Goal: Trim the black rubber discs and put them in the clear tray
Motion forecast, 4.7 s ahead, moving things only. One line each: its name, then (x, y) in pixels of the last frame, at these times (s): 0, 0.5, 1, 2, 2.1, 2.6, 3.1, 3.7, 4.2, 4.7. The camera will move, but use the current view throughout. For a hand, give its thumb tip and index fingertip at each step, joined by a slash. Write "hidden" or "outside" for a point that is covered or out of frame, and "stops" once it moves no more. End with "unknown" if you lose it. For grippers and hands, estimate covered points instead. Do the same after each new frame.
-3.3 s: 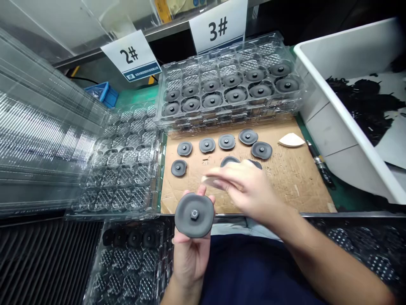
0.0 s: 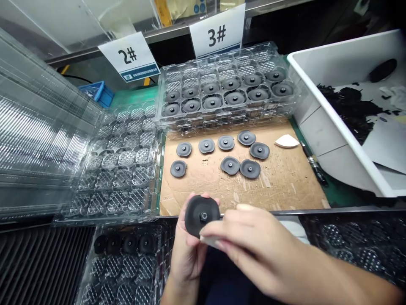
black rubber disc: (202, 217) (196, 222) (190, 226) (220, 225) (226, 228) (255, 236) (210, 214) (128, 196) stops
white wedge-shaped sponge: (211, 241) (203, 197) (185, 193) (204, 178) stops
right hand: (211, 236)/(193, 236) (219, 207)/(204, 200) (192, 191)/(177, 191) (240, 212)/(233, 209) (234, 227)/(229, 220) (260, 248)/(258, 242) (247, 202)/(238, 203) (243, 204)/(234, 207) outside outside

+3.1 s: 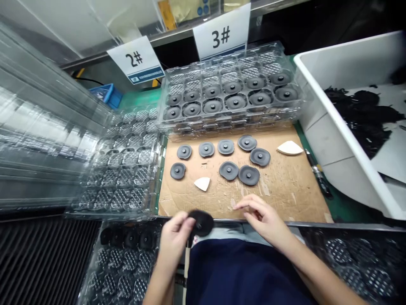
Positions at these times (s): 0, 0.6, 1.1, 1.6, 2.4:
black rubber disc: (200, 223) (126, 199) stops
black rubber disc: hidden hidden hidden outside (178, 206)
left hand: (192, 217)/(186, 232) (123, 208)/(104, 203) (185, 197)/(188, 189) (197, 203)/(197, 195) (172, 211)/(171, 196)
right hand: (242, 211)/(234, 211) (239, 213)/(229, 215) outside outside (200, 188)/(201, 178)

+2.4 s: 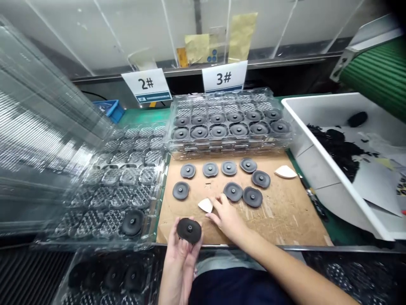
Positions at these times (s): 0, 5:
black rubber disc: (189, 230) (215, 259)
white wedge-shaped sponge: (206, 205) (220, 219)
left hand: (185, 236)/(180, 218) (210, 275)/(210, 230)
right hand: (208, 210)/(207, 198) (223, 219)/(209, 225)

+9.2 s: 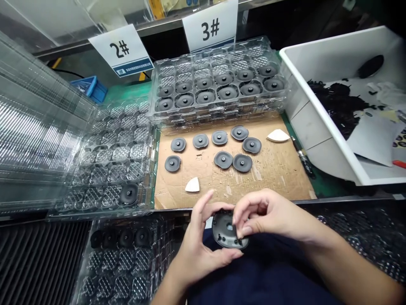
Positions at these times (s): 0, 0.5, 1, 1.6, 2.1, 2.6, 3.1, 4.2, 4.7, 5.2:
black rubber disc: (230, 230) (172, 227) (211, 235) (208, 240) (211, 240) (214, 245) (218, 246) (211, 242) (102, 200) (105, 196)
left hand: (241, 261)/(219, 201) (173, 225)/(175, 228) (207, 230)/(209, 226) (212, 234)/(211, 231) (215, 238)/(212, 233) (219, 242)/(216, 237) (221, 243)/(222, 238) (210, 234)/(212, 237) (101, 200)/(97, 207) (166, 204)/(169, 196)
right hand: (239, 236)/(233, 226) (223, 214)/(217, 211) (225, 236)/(217, 226) (220, 243)/(218, 230) (223, 243)/(221, 227) (225, 248)/(223, 231) (232, 251)/(237, 240) (225, 238)/(228, 231) (227, 212)/(220, 219) (228, 190)/(224, 194)

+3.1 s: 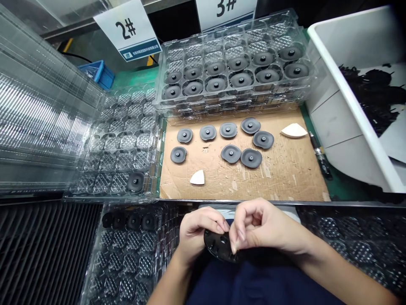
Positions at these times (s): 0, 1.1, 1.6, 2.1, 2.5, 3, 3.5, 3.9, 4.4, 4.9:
black rubber disc: (221, 243) (214, 237) (111, 186) (114, 182) stops
black rubber disc: hidden hidden hidden hidden hidden (336, 67) (370, 19) (231, 166) (165, 200) (165, 191)
left hand: (225, 240)/(226, 235) (213, 230)/(215, 232) (109, 186)/(106, 192) (170, 194)/(173, 187) (199, 175)/(195, 166) unknown
right hand: (237, 251)/(242, 240) (230, 236)/(233, 228) (232, 207)/(224, 214) (234, 185)/(229, 189) (362, 59)/(341, 60) (335, 65)/(346, 59) (366, 7)/(353, 24) (234, 154)/(225, 171) (200, 181)/(201, 174) (188, 183)/(182, 180)

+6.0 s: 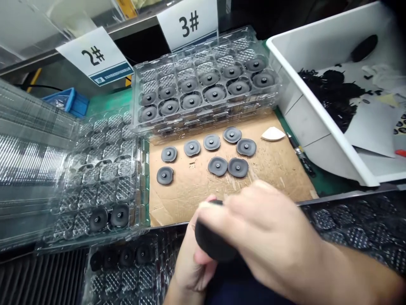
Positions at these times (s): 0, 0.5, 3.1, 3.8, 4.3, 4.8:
black rubber disc: (198, 230) (223, 229) (189, 226) (190, 220) (207, 228) (200, 257)
white wedge-shaped sponge: (197, 224) (213, 194) hidden (189, 240) (222, 220) (201, 202)
right hand: (224, 235)/(204, 231) (227, 200)/(210, 199) (183, 209)/(167, 216) (182, 241)/(173, 240) (229, 221)/(212, 215) (181, 246)/(166, 255)

